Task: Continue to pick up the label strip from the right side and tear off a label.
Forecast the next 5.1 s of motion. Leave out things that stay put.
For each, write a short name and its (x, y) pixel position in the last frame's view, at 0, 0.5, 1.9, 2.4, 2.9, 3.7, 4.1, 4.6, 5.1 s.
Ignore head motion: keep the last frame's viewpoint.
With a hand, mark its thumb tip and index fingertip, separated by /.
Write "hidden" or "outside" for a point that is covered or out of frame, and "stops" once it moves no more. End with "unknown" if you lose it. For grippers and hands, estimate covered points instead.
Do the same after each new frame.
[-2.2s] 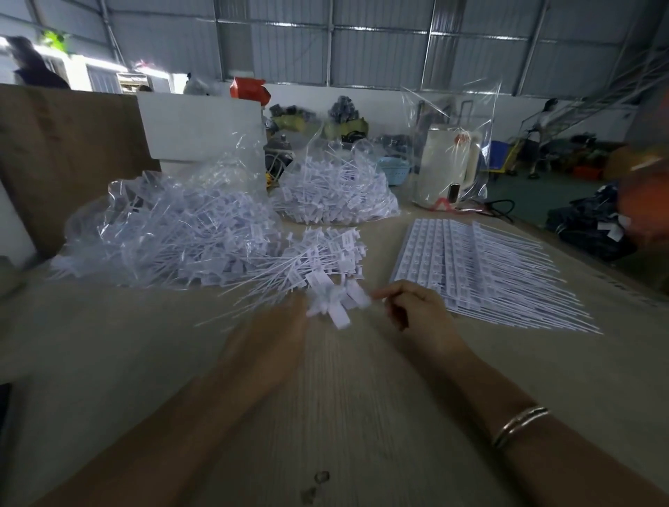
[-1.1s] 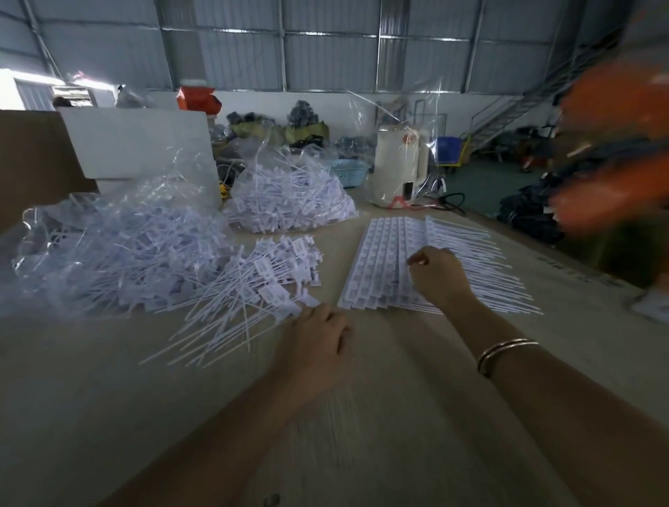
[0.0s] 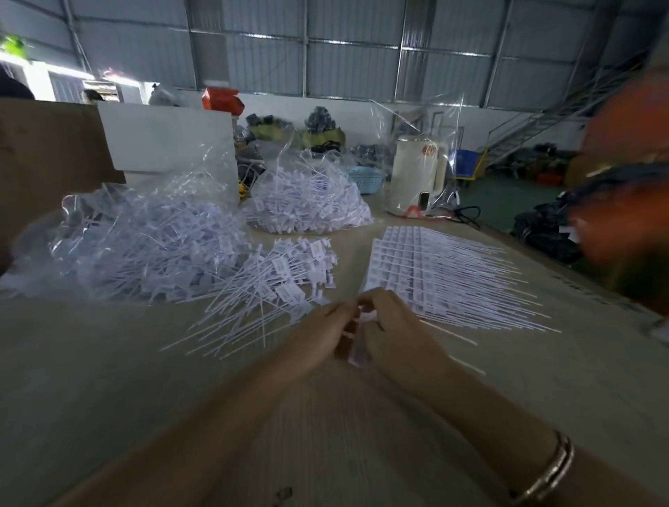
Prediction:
white plastic label strip: (368, 312) (325, 295) (401, 343) (422, 346) (403, 343) (413, 342) (391, 345) (394, 345) (395, 336)
bunch of white plastic labels: hidden hidden hidden (263, 329) (279, 355) (250, 339) (252, 377) stops
left hand: (355, 301)/(373, 318) (272, 328)/(293, 310) (280, 336)/(279, 340) (272, 328)/(276, 329) (287, 336)/(291, 348) (255, 322)/(260, 338) (297, 330)/(292, 350) (296, 338)/(284, 349) (269, 318)/(280, 334)
right hand: (362, 315)/(351, 303) (320, 329)/(295, 292) (292, 338)/(293, 333) (314, 327)/(316, 330) (304, 349)/(305, 333) (323, 316)/(320, 331) (283, 350)/(290, 331) (307, 337)/(304, 344) (327, 306)/(316, 319)

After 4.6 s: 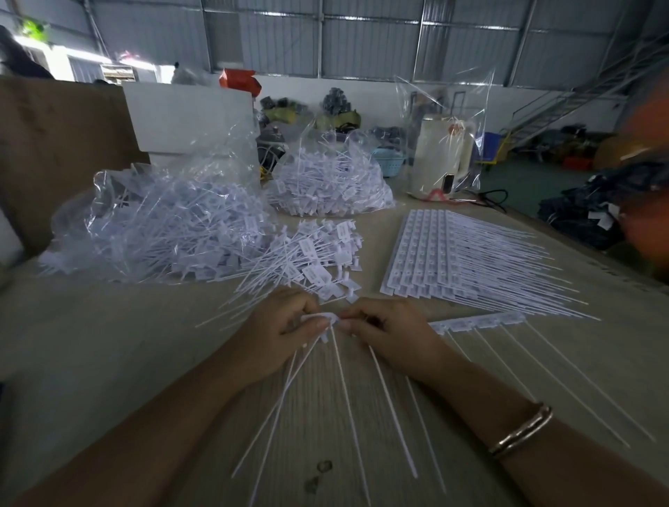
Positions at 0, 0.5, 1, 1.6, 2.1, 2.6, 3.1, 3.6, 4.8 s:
white plastic label strip: (431, 326) (434, 316) (426, 327) (426, 320) (413, 311) (412, 327) (386, 338) (415, 304) (379, 315)
bunch of white plastic labels: (301, 350) (301, 350) (301, 350) (301, 350) (301, 350) (301, 350) (301, 350) (311, 339) (309, 348)
left hand: (330, 317)/(316, 328) (303, 297)/(313, 312) (335, 312)/(322, 324) (333, 309)/(322, 319) (308, 283)/(317, 303) (335, 301)/(335, 313) (336, 320)/(337, 326) (329, 305)/(323, 310) (330, 290)/(332, 293)
right hand: (339, 317)/(335, 324) (360, 286)/(350, 299) (320, 331)/(325, 304) (346, 305)/(344, 322) (373, 274)/(362, 289) (315, 329)/(323, 306) (373, 353)/(361, 340) (376, 287)/(367, 299) (334, 318)/(338, 300)

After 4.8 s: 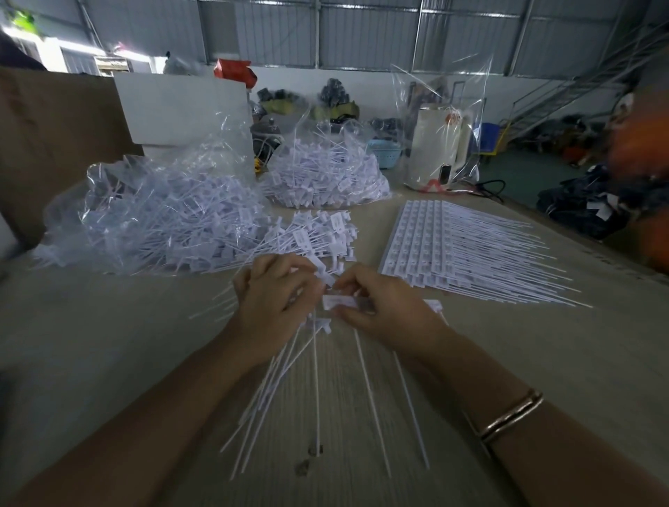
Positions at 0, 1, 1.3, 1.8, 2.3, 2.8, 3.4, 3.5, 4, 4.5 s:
white plastic label strip: (371, 304) (358, 306) (358, 299) (400, 295) (349, 298) (365, 304) hidden hidden hidden hidden
bunch of white plastic labels: (298, 335) (298, 335) (298, 335) (298, 335) (298, 335) (298, 335) (305, 323) (308, 326) (299, 315) (306, 316)
left hand: (322, 280)/(325, 283) (321, 280)/(320, 283) (330, 290)/(320, 296) (304, 285)/(301, 287) (333, 288)/(329, 295) (321, 286)/(320, 294) (290, 290)/(247, 337) (321, 320)/(267, 352) (310, 326)/(276, 334) (324, 332)/(291, 338)
right hand: (327, 308)/(331, 290) (324, 314)/(329, 287) (330, 309)/(337, 290) (372, 284)/(376, 291) (339, 309)/(339, 289) (355, 287)/(357, 305) (361, 294)/(364, 319) (344, 321)/(340, 333) (347, 318)/(333, 343) (340, 349)/(310, 366)

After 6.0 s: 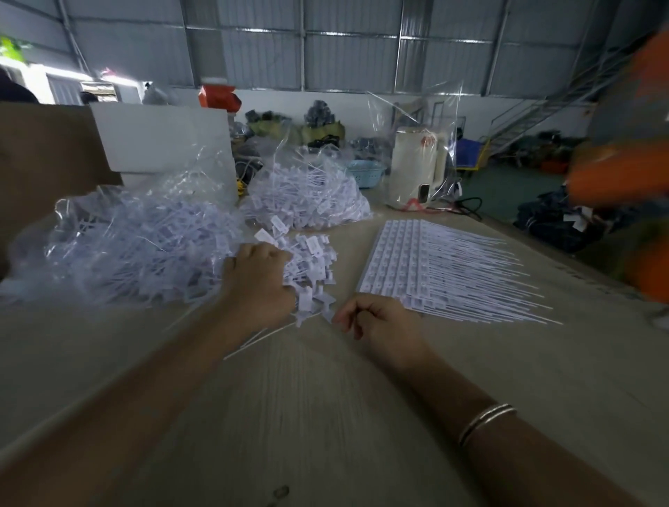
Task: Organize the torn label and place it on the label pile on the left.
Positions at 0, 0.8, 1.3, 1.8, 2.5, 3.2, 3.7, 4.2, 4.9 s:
white plastic label strip: (423, 263) (424, 267) (419, 263) (433, 232) (445, 171) (333, 285) (325, 261) (312, 255) (342, 312)
left hand: (289, 281)/(288, 249) (372, 304)/(380, 300) (393, 286)/(396, 264) (408, 297)/(417, 282) (425, 285)/(415, 272) (340, 288)/(350, 299) (273, 312)/(291, 303) (283, 317)/(289, 307) (252, 333)/(262, 335)
right hand: (361, 317)/(336, 324) (415, 277)/(410, 274) (403, 265)/(404, 258) (454, 210)/(440, 193) (459, 143)/(459, 120) (354, 307)/(334, 308) (339, 270)/(311, 248) (352, 247)/(326, 237) (319, 325)/(312, 305)

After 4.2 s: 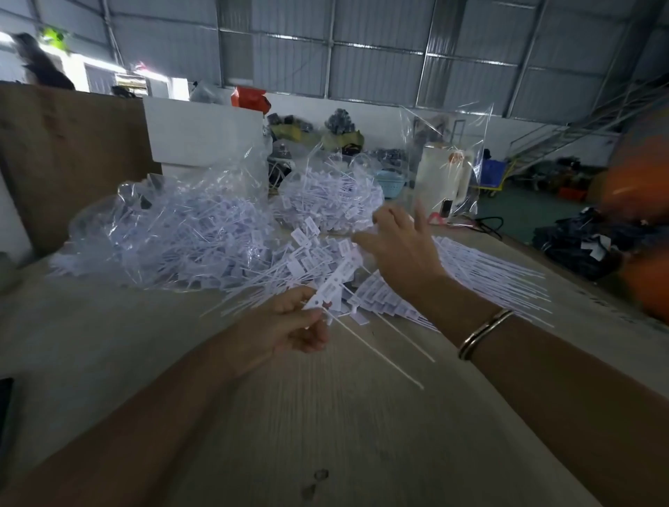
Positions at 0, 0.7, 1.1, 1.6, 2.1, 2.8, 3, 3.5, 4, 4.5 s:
white plastic label strip: (355, 256) (381, 312) (406, 321) (409, 323) (375, 294) (415, 333) (419, 336) (435, 334) (429, 332) (421, 331)
bunch of white plastic labels: hidden hidden hidden hidden hidden hidden hidden (304, 331) (319, 330) (316, 352)
left hand: (323, 312)/(328, 304) (288, 325)/(298, 328) (315, 320)/(324, 319) (311, 330)/(315, 332) (313, 328)/(317, 326) (309, 328)/(311, 324) (312, 334)/(310, 331) (308, 325)/(317, 324) (328, 328)/(322, 329) (340, 326)/(329, 334)
right hand: (387, 253)/(362, 241) (354, 323)/(345, 304) (382, 325)/(370, 305) (349, 326)/(342, 315) (342, 303)/(347, 305) (343, 338)/(339, 328) (341, 346)/(330, 323) (348, 335)/(339, 325) (347, 326)/(342, 331) (326, 337)/(328, 311)

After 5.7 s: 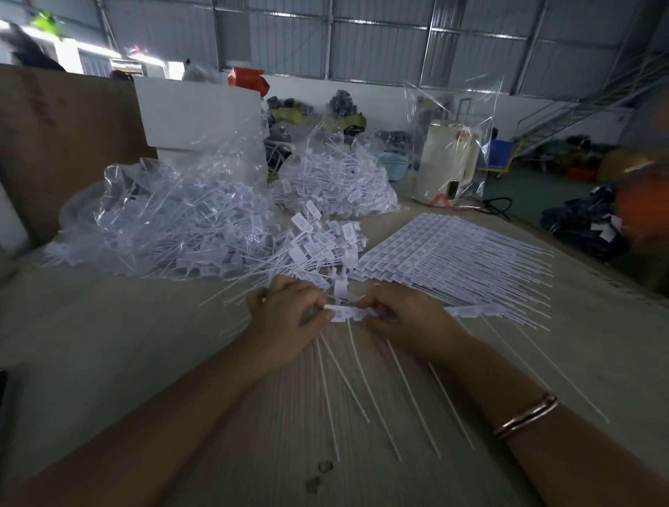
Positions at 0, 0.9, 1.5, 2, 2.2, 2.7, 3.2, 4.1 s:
white plastic label strip: (413, 313) (413, 316) (405, 314) (419, 312) (412, 310) (379, 314) (388, 314) (402, 305)
bunch of white plastic labels: (320, 337) (326, 318) (301, 324) (319, 319) (303, 317) (287, 353) (287, 353) (309, 316)
left hand: (334, 304)/(327, 313) (339, 307)/(330, 307) (328, 290)/(326, 286) (335, 308)/(331, 310) (299, 287)/(305, 286) (345, 304)/(339, 306) (346, 296)/(345, 299) (311, 284)/(312, 282)
right hand: (360, 318)/(357, 308) (360, 311)/(351, 307) (339, 318)/(342, 301) (378, 299)/(376, 311) (371, 311)/(370, 303) (357, 316)/(358, 309) (347, 316)/(353, 288) (377, 310)/(378, 293)

